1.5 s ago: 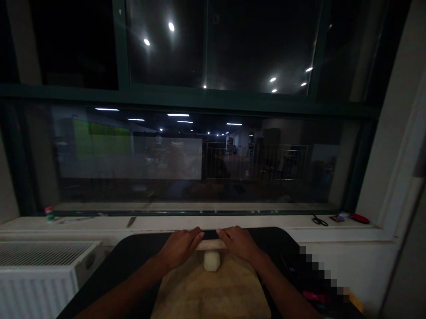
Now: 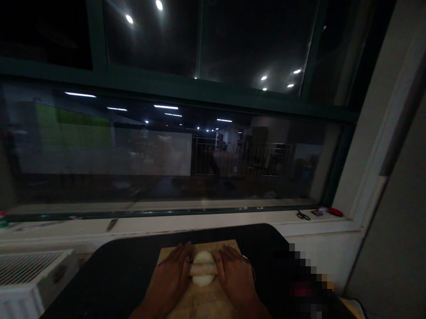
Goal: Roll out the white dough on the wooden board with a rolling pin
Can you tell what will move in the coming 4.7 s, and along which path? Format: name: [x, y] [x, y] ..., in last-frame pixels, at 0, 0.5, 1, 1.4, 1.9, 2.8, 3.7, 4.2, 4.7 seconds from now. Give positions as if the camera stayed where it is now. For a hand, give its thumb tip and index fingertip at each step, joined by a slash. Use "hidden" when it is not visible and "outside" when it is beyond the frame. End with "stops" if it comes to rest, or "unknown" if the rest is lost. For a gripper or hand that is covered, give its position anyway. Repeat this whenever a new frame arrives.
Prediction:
wooden rolling pin: [204, 269] [202, 290] [203, 274] [203, 256] [205, 253] [202, 280] [202, 258] [203, 251] [203, 255]
left hand: [188, 261]/[194, 248] [187, 293]/[191, 266] [189, 277]/[194, 260] [187, 254]/[191, 246] [191, 243]/[194, 237] [188, 280]/[194, 256] [183, 263]/[191, 251] [190, 240]/[192, 242] [190, 243]/[195, 237]
right hand: [221, 257]/[217, 253] [220, 283]/[215, 271] [216, 255]/[217, 255] [215, 239]/[216, 244] [219, 239]/[215, 239] [219, 278]/[218, 263] [211, 238]/[213, 233] [212, 239]/[208, 240] [216, 242]/[216, 243]

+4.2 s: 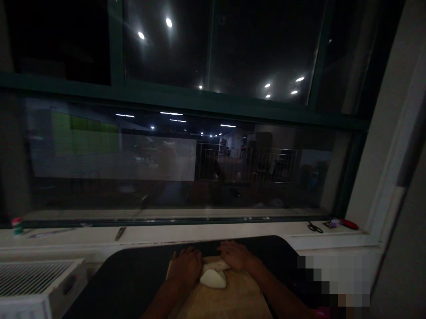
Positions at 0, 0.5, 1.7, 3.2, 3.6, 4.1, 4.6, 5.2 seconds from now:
wooden rolling pin: [213, 266] [213, 270] [214, 315] [217, 294] [215, 318] [217, 287] [213, 266] [219, 300]
white dough: [213, 278] [212, 279] [213, 305] [216, 293] [217, 309] [216, 289] [213, 275] [218, 295]
left hand: [200, 254]/[202, 255] [200, 257]/[205, 250] [194, 309]/[202, 278] [202, 296]/[205, 273] outside/[204, 291] [204, 283]/[206, 271] [200, 260]/[200, 250] [204, 305]/[207, 276]
right hand: [222, 253]/[217, 253] [227, 256]/[226, 257] outside/[222, 299] [234, 280]/[231, 271] outside/[228, 305] [233, 266]/[229, 262] [225, 246]/[221, 249] [237, 289]/[231, 275]

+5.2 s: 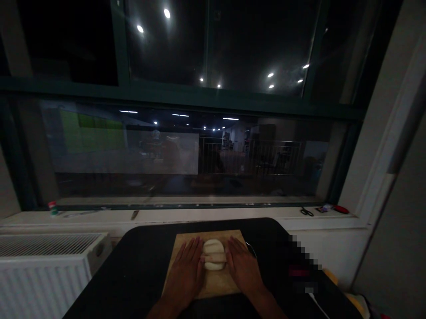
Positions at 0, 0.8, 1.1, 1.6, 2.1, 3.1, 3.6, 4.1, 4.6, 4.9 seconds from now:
wooden rolling pin: [215, 258] [212, 264] [214, 248] [213, 245] [212, 270] [212, 243] [214, 252] [214, 273] [216, 254] [213, 246]
left hand: [203, 260]/[206, 242] [202, 269]/[201, 249] [204, 245]/[204, 237] [202, 236]/[203, 230] [199, 278]/[203, 256] [204, 234]/[204, 227] [206, 248]/[208, 234] [201, 267]/[210, 253] [210, 246]/[211, 237] [205, 238]/[203, 229]
right hand: [229, 250]/[225, 242] [227, 253]/[225, 240] [224, 234]/[221, 233] [223, 228]/[222, 231] [228, 271]/[223, 256] [217, 224]/[215, 222] [226, 241]/[223, 234] [226, 278]/[223, 265] [227, 236]/[223, 232] [219, 227]/[216, 222]

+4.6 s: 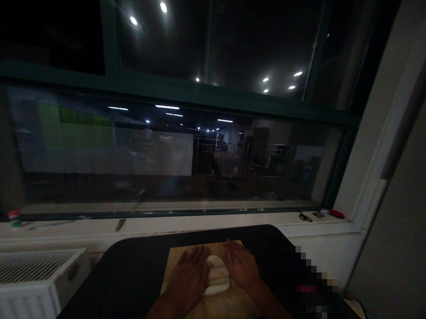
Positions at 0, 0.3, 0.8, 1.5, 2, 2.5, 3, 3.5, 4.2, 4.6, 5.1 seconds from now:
wooden rolling pin: [216, 273] [213, 262] [220, 299] [216, 261] [208, 239] [221, 254] [218, 283] [218, 259] [221, 265] [219, 281] [221, 269]
white dough: [216, 276] [215, 274] [220, 285] [214, 260] [207, 247] [218, 261] [220, 270] [219, 264] [221, 266] [222, 273] [221, 268]
wooden cutting board: [210, 282] [210, 282] [210, 282] [203, 267] [200, 255] [214, 270] stops
left hand: [211, 266]/[211, 252] [204, 253]/[200, 242] [208, 292]/[211, 268] [206, 253]/[206, 242] [199, 227]/[200, 230] [211, 237]/[213, 237] [208, 276]/[211, 255] [208, 248]/[210, 241] [209, 256]/[212, 244] [206, 280]/[212, 258] [211, 256]/[214, 248]
right hand: [228, 250]/[223, 245] [219, 239]/[215, 232] [239, 293]/[233, 294] [227, 244]/[222, 241] [214, 222]/[214, 224] unknown

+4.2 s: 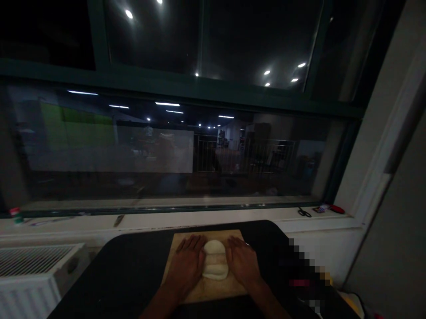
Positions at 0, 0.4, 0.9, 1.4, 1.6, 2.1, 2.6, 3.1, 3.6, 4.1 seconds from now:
wooden rolling pin: [215, 259] [213, 275] [215, 263] [217, 244] [218, 251] [213, 277] [211, 282] [221, 248] [219, 232] [220, 244]
white dough: [215, 260] [216, 268] [215, 262] [216, 261] [217, 260] [216, 267] [217, 265] [219, 239] [218, 231] [219, 235]
wooden cutting board: [210, 264] [210, 264] [210, 264] [210, 264] [210, 264] [210, 264] [210, 264] [205, 244] [204, 241] [207, 238]
left hand: [203, 251]/[207, 238] [200, 273]/[206, 252] [205, 250]/[210, 242] [205, 229]/[207, 230] [205, 240]/[208, 233] [197, 275]/[206, 255] [197, 277]/[208, 260] [212, 247]/[213, 233] [208, 225]/[209, 221] [211, 244]/[212, 230]
right hand: [230, 246]/[227, 240] [229, 283]/[225, 269] [231, 247]/[227, 245] [226, 224]/[227, 229] [230, 234]/[227, 233] [231, 289]/[225, 274] [228, 295]/[223, 273] [233, 233]/[231, 234] [227, 217]/[225, 216] [235, 234]/[233, 234]

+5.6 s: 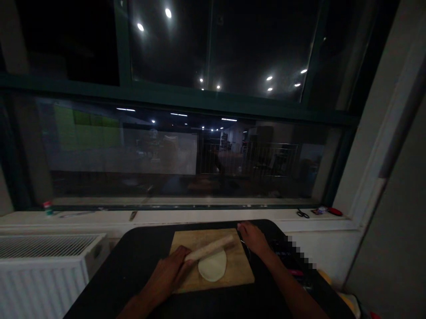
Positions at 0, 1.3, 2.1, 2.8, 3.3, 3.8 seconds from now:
wooden rolling pin: [203, 252] [203, 239] [211, 246] [204, 264] [207, 248] [208, 247]
white dough: [212, 264] [209, 244] [210, 246] [210, 251] stops
left hand: [192, 260]/[194, 260] [200, 230]/[200, 228] [201, 237]/[201, 227] [193, 262]/[199, 245] [196, 246]/[198, 240] [200, 244]/[196, 235]
right hand: [238, 229]/[237, 234] [211, 219]/[216, 224] [222, 236]/[221, 232] [215, 275]/[212, 264] [217, 226]/[211, 219] [214, 227]/[209, 228]

